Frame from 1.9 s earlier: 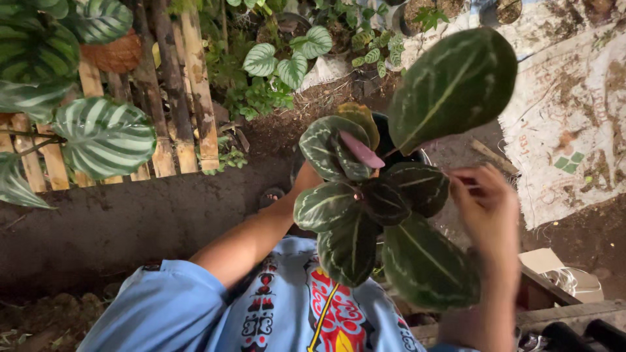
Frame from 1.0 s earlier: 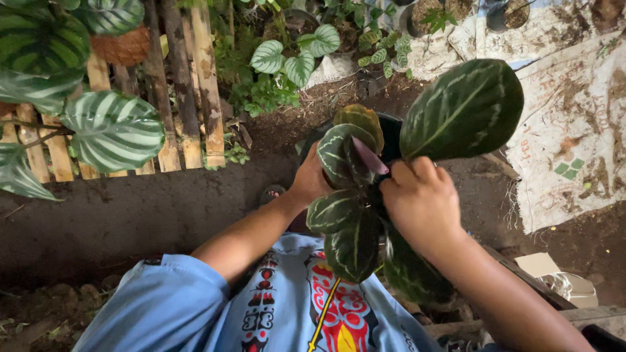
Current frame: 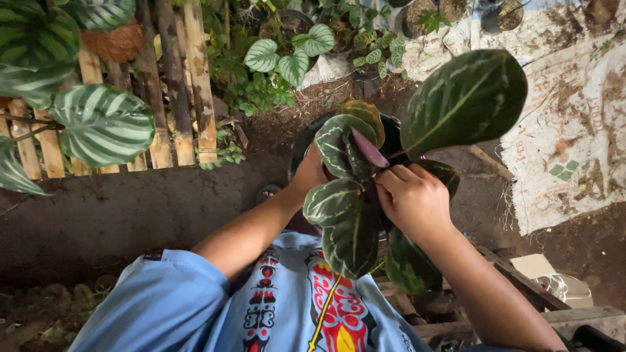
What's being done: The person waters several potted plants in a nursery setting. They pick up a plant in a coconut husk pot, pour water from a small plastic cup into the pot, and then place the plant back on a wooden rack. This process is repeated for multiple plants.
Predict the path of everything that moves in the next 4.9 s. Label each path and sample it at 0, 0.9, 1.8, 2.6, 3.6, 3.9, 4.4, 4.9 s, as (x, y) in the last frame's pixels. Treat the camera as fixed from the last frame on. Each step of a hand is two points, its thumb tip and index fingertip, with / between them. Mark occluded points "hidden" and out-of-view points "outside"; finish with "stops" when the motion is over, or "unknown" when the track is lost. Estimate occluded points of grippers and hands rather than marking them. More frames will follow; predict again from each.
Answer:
dark-leaved calathea with purple undersides in husk pot: (374, 174) (377, 174) (340, 156) (260, 117) outside outside outside outside
left hand: (353, 186)/(340, 136) (358, 184)/(346, 138) (322, 155)/(334, 136) (273, 152)/(238, 102) (5, 102)/outside (11, 81)/outside outside outside
right hand: (382, 185)/(384, 185) (378, 194)/(383, 188) (481, 160)/(474, 154) (292, 132)/(302, 114) outside outside outside outside

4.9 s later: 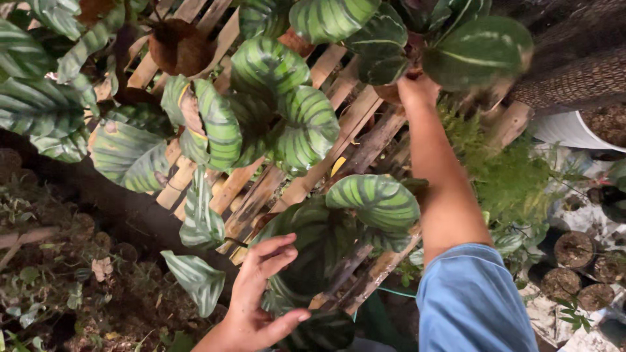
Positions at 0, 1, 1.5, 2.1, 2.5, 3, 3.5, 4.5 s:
dark-leaved calathea with purple undersides in husk pot: (414, 54) (399, 72) (396, 110) stops
green-striped calathea in husk pot: (360, 223) (360, 223) (366, 219) (371, 207) (419, 211) (403, 183) (385, 163) (357, 194)
left hand: (308, 313)/(292, 254) (313, 323)/(295, 263) (307, 320)/(289, 261) outside/(265, 300) outside/(235, 325) outside/(234, 336) (258, 337)/(254, 297) (279, 257)/(272, 237)
right hand: (395, 71)/(416, 62) (395, 78)/(401, 67) (386, 188)/(384, 178) (363, 195)/(375, 178) (388, 205)/(431, 195) (370, 176)/(387, 163) (360, 171)/(376, 158) (272, 275)/(284, 249)

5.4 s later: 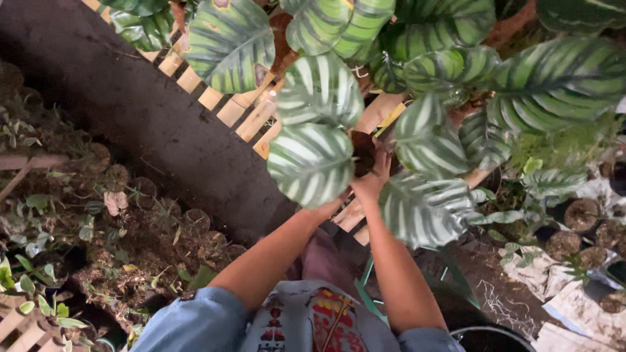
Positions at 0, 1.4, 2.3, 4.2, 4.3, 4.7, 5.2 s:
striped calathea with browned leaf in husk pot: (282, 34) (282, 34) (307, 19) outside stops
left hand: (353, 191)/(350, 166) (220, 142)/(221, 129) (169, 107)/(177, 98) (148, 72)/(157, 50) (131, 59)/(139, 31) outside outside
right hand: (349, 158)/(373, 136) (272, 200)/(284, 179) (308, 54)/(332, 44) (240, 159)/(244, 142) (253, 157)/(256, 150) (220, 13)/(216, 9) outside

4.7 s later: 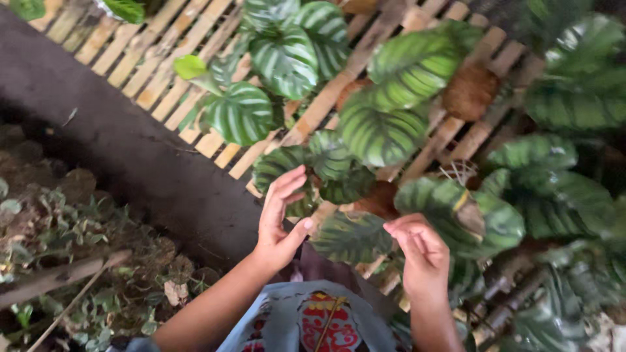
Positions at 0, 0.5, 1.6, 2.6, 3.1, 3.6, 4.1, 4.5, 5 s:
long-leaved aglaonema in string-wrapped husk ball: hidden outside outside outside outside outside outside (294, 157) outside
left hand: (310, 220)/(303, 181) (221, 139)/(200, 100) (149, 75)/(137, 48) (175, 84)/(170, 63) (148, 93)/(142, 70) (149, 73)/(135, 45) (246, 68)/outside (267, 179)/(274, 98) outside/(390, 336)
right hand: (397, 233)/(394, 230) (336, 66)/(366, 39) outside outside outside outside outside (322, 111)/(350, 115) outside

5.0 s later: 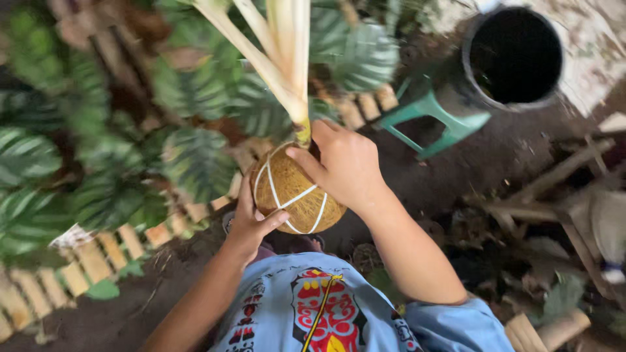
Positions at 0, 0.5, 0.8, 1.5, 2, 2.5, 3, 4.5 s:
long-leaved aglaonema in string-wrapped husk ball: (298, 188) (439, 147) (483, 94) (508, 38) (510, 33) (513, 36) (525, 46) (523, 48)
small clear plastic cup: hidden (490, 88) (490, 88) hidden hidden (527, 51) (559, 28) (571, 21)
left hand: (287, 217)/(262, 164) (431, 163)/(419, 105) (480, 113)/(467, 67) (515, 40)/(492, 15) (518, 37)/(481, 16) (521, 45)/(489, 16) (534, 55)/(505, 26) (535, 58)/(501, 28)
right hand: (288, 152)/(315, 143) (456, 113)/(470, 117) (506, 61)/(520, 63) (488, 82)/(489, 70) (454, 98)/(452, 90) (531, 53)/(536, 40) (572, 26)/(580, 10) (584, 18)/(598, 2)

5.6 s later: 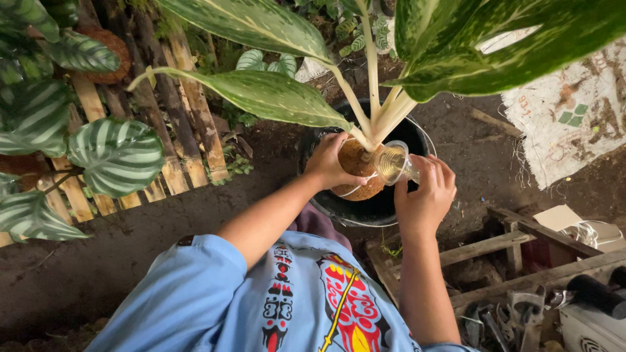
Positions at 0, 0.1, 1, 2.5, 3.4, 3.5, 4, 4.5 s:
long-leaved aglaonema in string-wrapped husk ball: (360, 166) (360, 166) (357, 164) (346, 163) (361, 170) stops
small clear plastic cup: (395, 163) (395, 163) (389, 160) (381, 155) (398, 159) stops
left hand: (362, 184)/(346, 130) (362, 184)/(347, 130) (359, 183)/(345, 130) (347, 179)/(328, 128) (364, 185)/(350, 137) stops
right hand: (404, 176)/(413, 159) (404, 176)/(412, 158) (399, 173)/(402, 154) (374, 154)/(385, 146) (397, 159)/(413, 145) (399, 159)/(414, 146) (405, 161)/(415, 148) (407, 169)/(411, 146)

